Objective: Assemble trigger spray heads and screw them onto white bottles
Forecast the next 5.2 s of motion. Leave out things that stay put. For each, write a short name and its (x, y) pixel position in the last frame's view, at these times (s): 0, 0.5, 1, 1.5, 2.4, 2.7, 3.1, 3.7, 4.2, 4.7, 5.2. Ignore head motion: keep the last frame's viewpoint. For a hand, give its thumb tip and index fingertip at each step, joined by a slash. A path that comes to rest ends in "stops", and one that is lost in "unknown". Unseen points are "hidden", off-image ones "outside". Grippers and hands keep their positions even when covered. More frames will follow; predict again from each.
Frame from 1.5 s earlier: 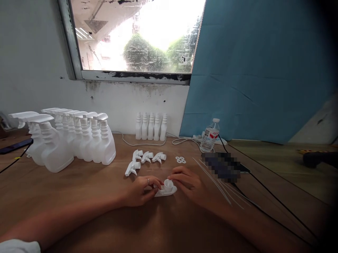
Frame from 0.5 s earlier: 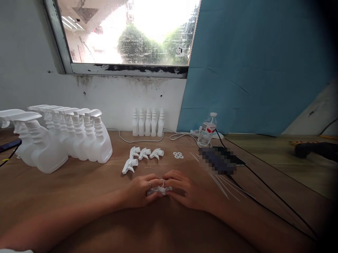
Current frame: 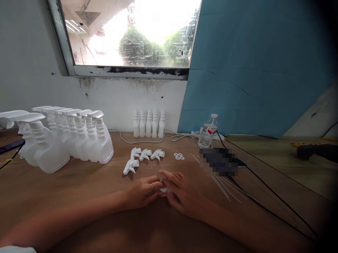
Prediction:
white trigger spray head: (164, 190) (166, 190) (165, 189) (164, 189) (163, 188) (163, 188) (163, 189) (170, 181) (191, 163) (194, 162) (229, 158)
white plastic bottle: (136, 124) (136, 124) (136, 124) (136, 124) (136, 124) (136, 124) (136, 124) (136, 124) (136, 124) (137, 124) (147, 128)
thin translucent dip tube: hidden hidden (209, 172) (192, 148) (176, 149) (175, 151) (170, 158) (175, 151) (200, 134) (200, 134) (187, 138)
left hand: (161, 194)/(164, 192) (160, 193)/(164, 189) (161, 193)/(163, 189) (160, 195)/(162, 179) (160, 195)/(165, 180) (161, 195)/(167, 182) (161, 195)/(168, 182) (171, 179)/(167, 168) (139, 125)/(136, 121) (137, 124)/(134, 123) (137, 132)/(139, 124)
right hand: (169, 193)/(160, 182) (177, 176)/(170, 173) (209, 177)/(217, 178) (190, 157)/(191, 159) (165, 178)/(166, 180) (167, 178)/(168, 185) (165, 181)/(166, 188) (176, 186)/(168, 173) (197, 166)/(193, 156) (200, 167)/(197, 155) (230, 161)/(216, 149)

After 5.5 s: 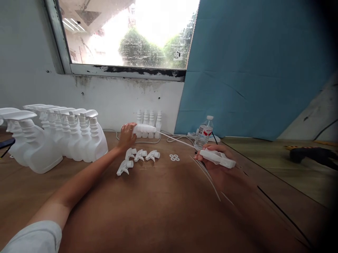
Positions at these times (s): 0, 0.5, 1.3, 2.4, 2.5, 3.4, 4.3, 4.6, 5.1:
white trigger spray head: (218, 158) (219, 156) (191, 123) (173, 132) (173, 131) (172, 133) (172, 134) stops
white plastic bottle: (144, 131) (144, 132) (165, 161) (163, 177) (163, 177) (167, 177) stops
left hand: (134, 134)/(138, 125) (134, 136)/(138, 127) (158, 170)/(160, 153) (149, 123)/(156, 125) (160, 118)/(168, 119) (177, 131)/(177, 130) stops
right hand: (223, 164)/(211, 151) (223, 163)/(212, 150) (192, 130)/(184, 131) (173, 138)/(166, 147) (173, 138)/(166, 148) (172, 145)/(166, 152) (174, 145)/(167, 149) (170, 147)/(167, 150) (174, 147)/(168, 149)

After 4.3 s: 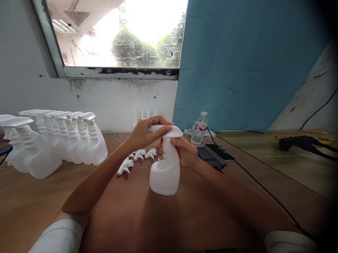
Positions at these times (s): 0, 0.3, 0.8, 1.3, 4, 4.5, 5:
white trigger spray head: (169, 131) (169, 132) (170, 133) (168, 133) (11, 124) stops
white plastic bottle: (165, 171) (165, 172) (166, 174) (166, 176) (36, 159) stops
left hand: (172, 129)/(171, 128) (172, 129)/(171, 129) (172, 130)/(171, 129) (154, 131)/(155, 121) (38, 168)/(21, 167) unknown
right hand: (170, 142)/(164, 145) (167, 143)/(164, 147) (171, 143)/(165, 146) (162, 148)/(154, 143) (180, 186)/(171, 184) (180, 185)/(172, 184) (174, 162)/(171, 158)

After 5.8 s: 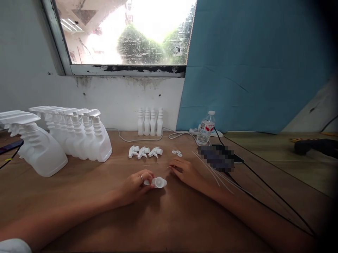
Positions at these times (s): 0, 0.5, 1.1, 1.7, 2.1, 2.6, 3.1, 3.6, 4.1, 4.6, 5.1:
small white ring gasket: (170, 167) (159, 177) hidden hidden hidden hidden hidden hidden hidden hidden hidden
left hand: (152, 184)/(149, 184) (155, 186)/(154, 182) (154, 191)/(162, 183) (155, 191)/(163, 182) (154, 192)/(160, 186) (154, 190)/(160, 181) stops
right hand: (171, 166)/(168, 168) (168, 181)/(160, 182) (166, 187)/(161, 185) (165, 185)/(159, 183) (163, 188)/(154, 175) (163, 188)/(156, 180) (164, 188)/(157, 180) (164, 188)/(157, 181) (164, 188)/(157, 181) (175, 169)/(169, 158) (200, 166)/(213, 171)

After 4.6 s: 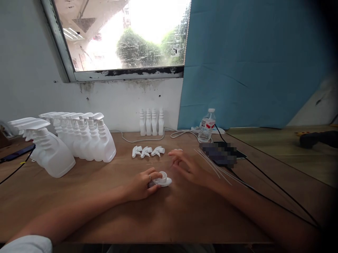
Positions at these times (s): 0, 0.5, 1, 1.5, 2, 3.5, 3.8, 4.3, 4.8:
thin translucent dip tube: hidden hidden hidden (215, 163) (205, 162) (170, 142) (169, 142) (168, 144) (164, 147)
right hand: (176, 165)/(170, 155) (201, 163)/(214, 167) (204, 167)/(215, 168) (206, 165)/(216, 168) (200, 163)/(206, 165) (164, 165)/(164, 169) (164, 165)/(164, 169) (164, 167)/(165, 171) (161, 169)/(165, 173)

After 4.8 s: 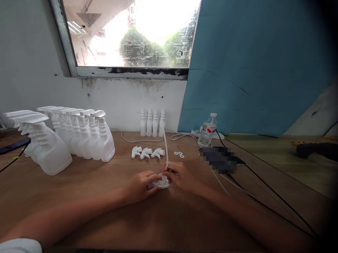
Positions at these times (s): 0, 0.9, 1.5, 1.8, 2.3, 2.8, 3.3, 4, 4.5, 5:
white trigger spray head: (162, 183) (166, 176) (183, 161) (189, 156) (195, 151) (202, 148) (205, 152) (212, 134) (188, 128) (180, 127)
white plastic bottle: (143, 124) (143, 124) (143, 124) (143, 122) (143, 122) (137, 121) (146, 126) (173, 147) (176, 166) (175, 167)
thin translucent dip tube: (166, 149) (162, 142) (185, 137) (179, 134) (182, 133) (185, 131) (182, 130) hidden hidden hidden
left hand: (158, 187)/(162, 180) (166, 179)/(161, 167) (148, 127)/(145, 125) (145, 124)/(142, 123) (144, 124)/(141, 123) (140, 125)/(137, 122) (137, 131)/(140, 122) (162, 156)/(167, 141) (171, 179)/(173, 162) (168, 179)/(169, 165)
right hand: (163, 171)/(167, 176) (175, 183)/(164, 172) (191, 162)/(181, 155) (195, 160)/(189, 148) (200, 155)/(195, 143) (204, 153)/(203, 140) (205, 155)/(205, 143) (207, 142)/(206, 133) (187, 135)/(182, 128) (182, 135)/(172, 137)

